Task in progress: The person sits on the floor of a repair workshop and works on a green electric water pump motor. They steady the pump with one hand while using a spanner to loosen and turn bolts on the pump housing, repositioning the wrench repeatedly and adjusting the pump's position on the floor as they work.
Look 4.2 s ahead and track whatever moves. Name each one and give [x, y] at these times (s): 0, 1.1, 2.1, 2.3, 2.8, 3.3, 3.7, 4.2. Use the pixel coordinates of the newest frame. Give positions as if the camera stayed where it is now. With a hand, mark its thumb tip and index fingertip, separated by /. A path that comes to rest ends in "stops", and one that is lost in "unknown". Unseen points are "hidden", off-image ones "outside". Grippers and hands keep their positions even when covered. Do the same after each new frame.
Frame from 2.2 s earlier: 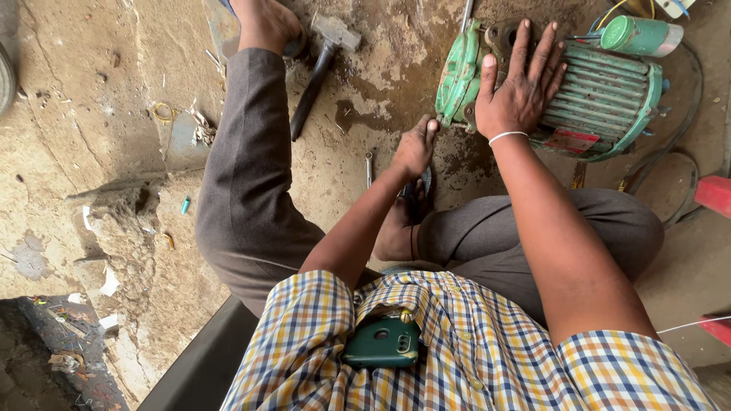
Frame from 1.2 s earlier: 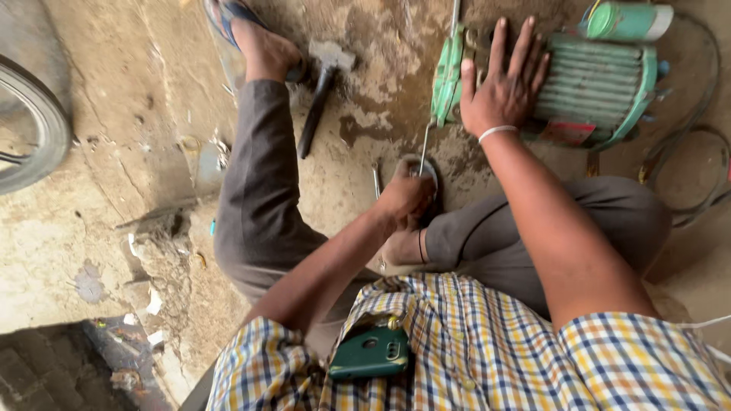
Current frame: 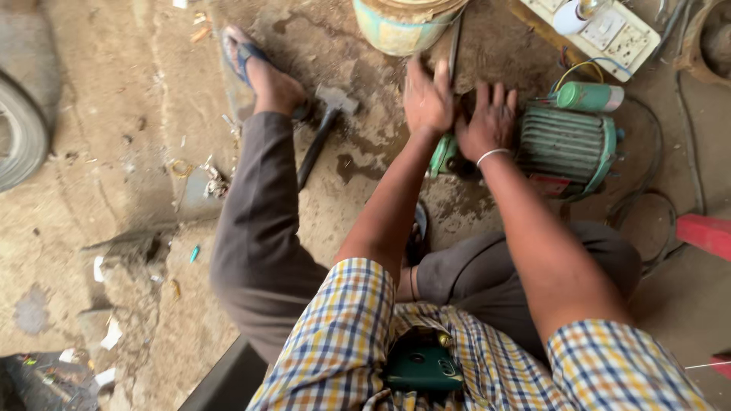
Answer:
metal ring spanner: hidden [418, 154] [413, 183] [413, 189] [427, 181] [434, 180] [434, 182] [436, 117]
left hand: [442, 67]/[424, 57] [434, 170]/[434, 162] [427, 185]/[431, 173] [416, 174]/[420, 180] [427, 177]/[433, 149] [437, 183]/[431, 153] [439, 199]/[434, 186] [450, 97]/[436, 81]
right hand: [454, 104]/[478, 74] [462, 111]/[494, 77] [478, 107]/[508, 72] [478, 106]/[509, 73] [481, 108]/[513, 75] [477, 107]/[510, 74] [466, 109]/[499, 75] [466, 114]/[499, 78]

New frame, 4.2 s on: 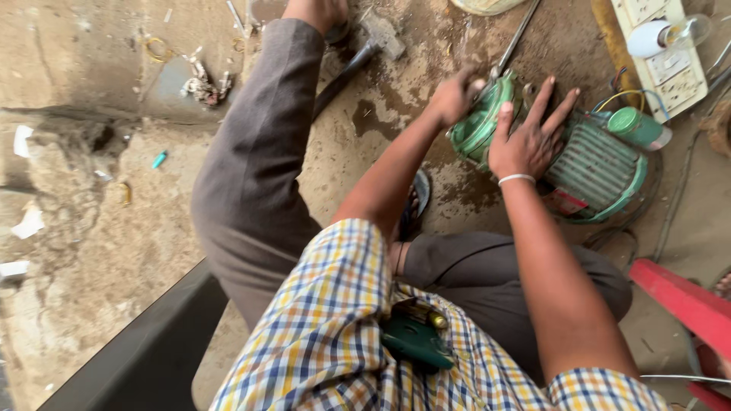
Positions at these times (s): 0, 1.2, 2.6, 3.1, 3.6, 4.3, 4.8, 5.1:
metal ring spanner: [468, 94] [457, 127] [451, 123] [458, 129] [460, 131] [504, 68] [489, 50] [482, 58]
left hand: [492, 78]/[483, 55] [446, 137]/[466, 106] [451, 131]/[453, 110] [439, 153]/[458, 121] [458, 147]/[462, 121] [522, 67]/[525, 50] [485, 52]/[479, 56] [463, 72]/[476, 63]
right hand: [507, 102]/[554, 77] [529, 111]/[580, 89] [512, 107]/[564, 81] [522, 112]/[576, 86] [517, 109]/[571, 85] [504, 109]/[554, 83] [502, 121]/[552, 95] [504, 117]/[556, 91]

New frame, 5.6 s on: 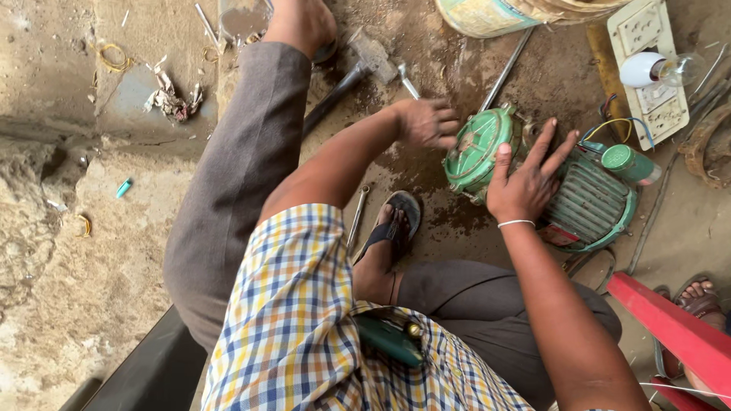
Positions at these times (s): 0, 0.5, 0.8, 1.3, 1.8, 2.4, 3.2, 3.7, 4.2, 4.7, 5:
metal ring spanner: [423, 107] [433, 104] [451, 125] [445, 137] [465, 125] [441, 134] [456, 120] [476, 131] [402, 184] [415, 191] [392, 209]
left hand: [447, 151]/[452, 139] [449, 117]/[477, 93] [469, 125]/[475, 88] [460, 136]/[467, 110] [470, 121]/[474, 114] [451, 130]/[468, 109] [464, 132]/[496, 93] [488, 119]/[492, 112] [421, 182]/[437, 160] [442, 164]/[438, 163] [417, 175]/[421, 159]
right hand: [504, 144]/[557, 120] [506, 145]/[560, 120] [506, 144]/[561, 120] [504, 144]/[560, 121] [503, 143]/[559, 119] [503, 144]/[559, 121] [493, 140]/[550, 116] [494, 138]/[550, 114] [489, 127]/[542, 103] stops

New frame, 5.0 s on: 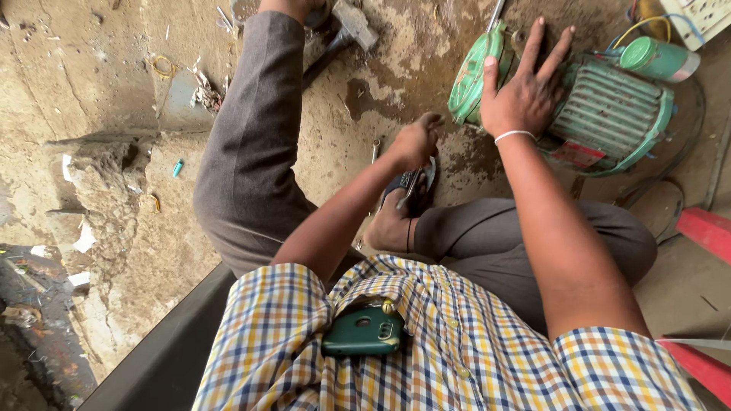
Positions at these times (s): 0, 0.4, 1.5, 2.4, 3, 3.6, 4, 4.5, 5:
metal ring spanner: [416, 169] [426, 160] [450, 136] [450, 145] [433, 130] [443, 132] [432, 129] [458, 109] [433, 124]
left hand: [435, 131]/[439, 115] [443, 136]/[450, 116] [460, 111]/[467, 98] [453, 112]/[471, 97] [442, 141]/[460, 96] [464, 114]/[464, 99] [438, 125]/[462, 96] [475, 95]/[470, 103] [447, 127]/[457, 107]
right hand: [492, 60]/[544, 21] [493, 60]/[547, 20] [519, 75]/[570, 28] stops

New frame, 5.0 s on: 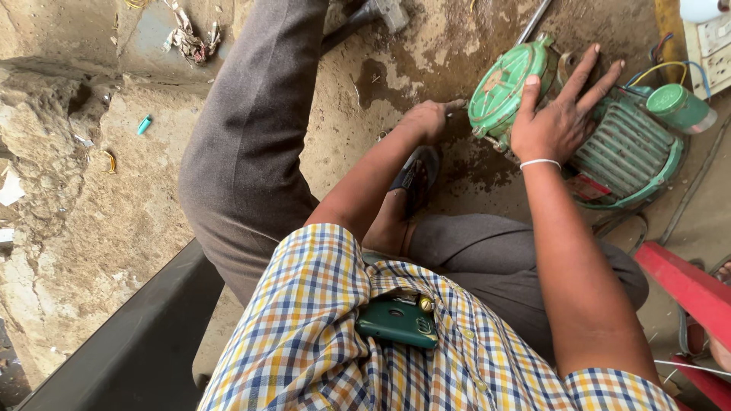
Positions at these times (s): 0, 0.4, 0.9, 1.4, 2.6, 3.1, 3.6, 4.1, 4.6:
metal ring spanner: [435, 121] [446, 118] [432, 125] [462, 88] [438, 127] [443, 130] [445, 127] [440, 134] [437, 126]
left hand: [449, 127]/[462, 107] [474, 97]/[467, 107] [438, 119]/[465, 97] [484, 91]/[476, 104] [450, 127]/[472, 95] [472, 106]/[472, 97] [457, 125]/[471, 100] [450, 123]/[466, 92] [453, 130]/[469, 99]

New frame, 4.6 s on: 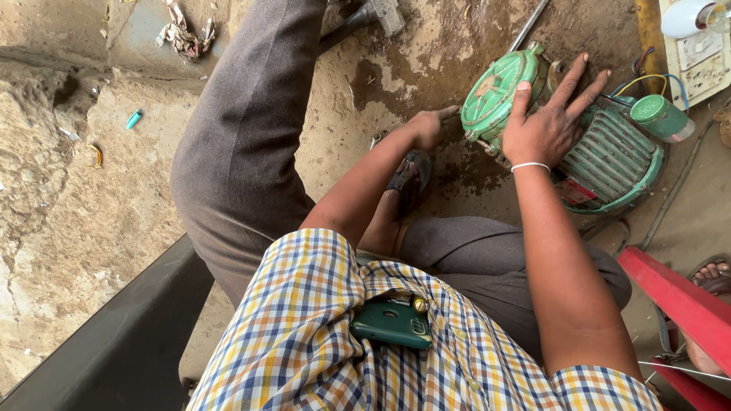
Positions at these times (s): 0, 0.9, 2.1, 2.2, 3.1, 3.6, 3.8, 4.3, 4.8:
metal ring spanner: [429, 130] [424, 137] [429, 132] [446, 145] [426, 137] [444, 122] [435, 122] [396, 96] [514, 142]
left hand: [445, 135]/[461, 105] [431, 131]/[457, 103] [446, 128]/[462, 106] [465, 121]/[467, 114] [456, 122]/[462, 104] [464, 102]/[460, 97] [458, 105]/[462, 102] [402, 100]/[382, 37] [542, 218]/[544, 198]
right hand: [526, 89]/[588, 60] [527, 90]/[588, 61] [527, 90]/[589, 61] [526, 91]/[588, 62] [526, 91]/[587, 62] [527, 93]/[587, 61] [523, 78]/[586, 49] [515, 112]/[537, 87] [486, 172]/[486, 139]

